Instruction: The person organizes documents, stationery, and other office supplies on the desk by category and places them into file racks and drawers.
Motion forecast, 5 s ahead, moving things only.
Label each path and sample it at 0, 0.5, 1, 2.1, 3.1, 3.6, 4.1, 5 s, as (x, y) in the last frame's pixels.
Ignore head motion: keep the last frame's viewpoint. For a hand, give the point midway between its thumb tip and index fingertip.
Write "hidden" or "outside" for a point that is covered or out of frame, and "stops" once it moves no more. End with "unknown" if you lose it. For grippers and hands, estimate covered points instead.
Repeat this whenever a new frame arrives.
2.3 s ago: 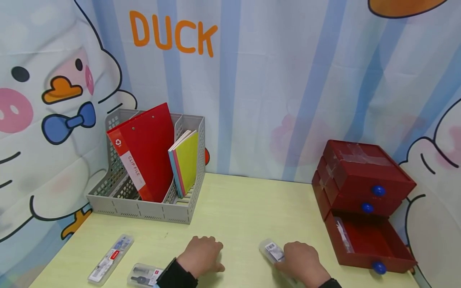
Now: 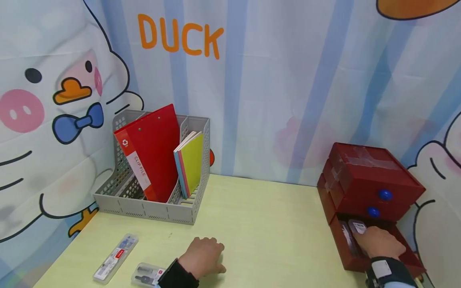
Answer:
slim clear case with red label and blue contents: (116, 258) (116, 258) (116, 258) (116, 258) (119, 253) (144, 243) (176, 238) (236, 265)
left hand: (222, 254) (223, 254) (222, 252) (179, 240) (128, 248) (152, 238) (184, 236) (234, 257)

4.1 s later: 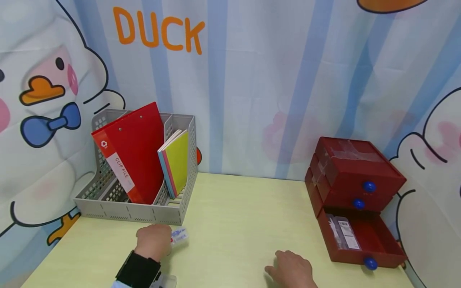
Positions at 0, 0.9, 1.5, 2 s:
slim clear case with red label and blue contents: (162, 241) (224, 264) (231, 267) (256, 256)
left hand: (172, 238) (223, 256) (229, 258) (214, 248)
right hand: (268, 256) (244, 258) (243, 262) (260, 255)

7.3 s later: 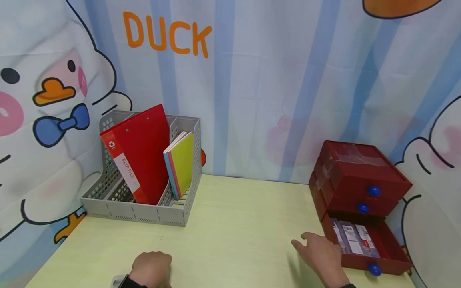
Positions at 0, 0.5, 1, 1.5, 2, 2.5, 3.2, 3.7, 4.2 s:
clear compass case with white label: hidden (166, 272) (184, 262) (203, 252) (230, 257) (235, 258) (272, 236) (345, 227) (384, 233)
right hand: (292, 234) (290, 235) (288, 235) (276, 235) (243, 248) (243, 254) (279, 238) (340, 233) (376, 239)

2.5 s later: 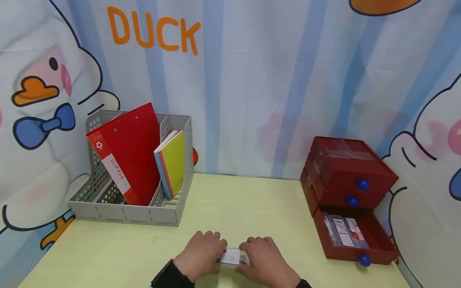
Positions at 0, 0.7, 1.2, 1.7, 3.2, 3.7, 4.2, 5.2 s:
clear compass case with white label: (228, 256) (264, 233) (336, 221) (374, 225) (371, 231) (371, 233) (364, 224) (364, 224)
left hand: (220, 250) (203, 243) (204, 245) stops
right hand: (237, 252) (273, 234) (331, 227) (365, 232) (368, 237) (367, 238) unknown

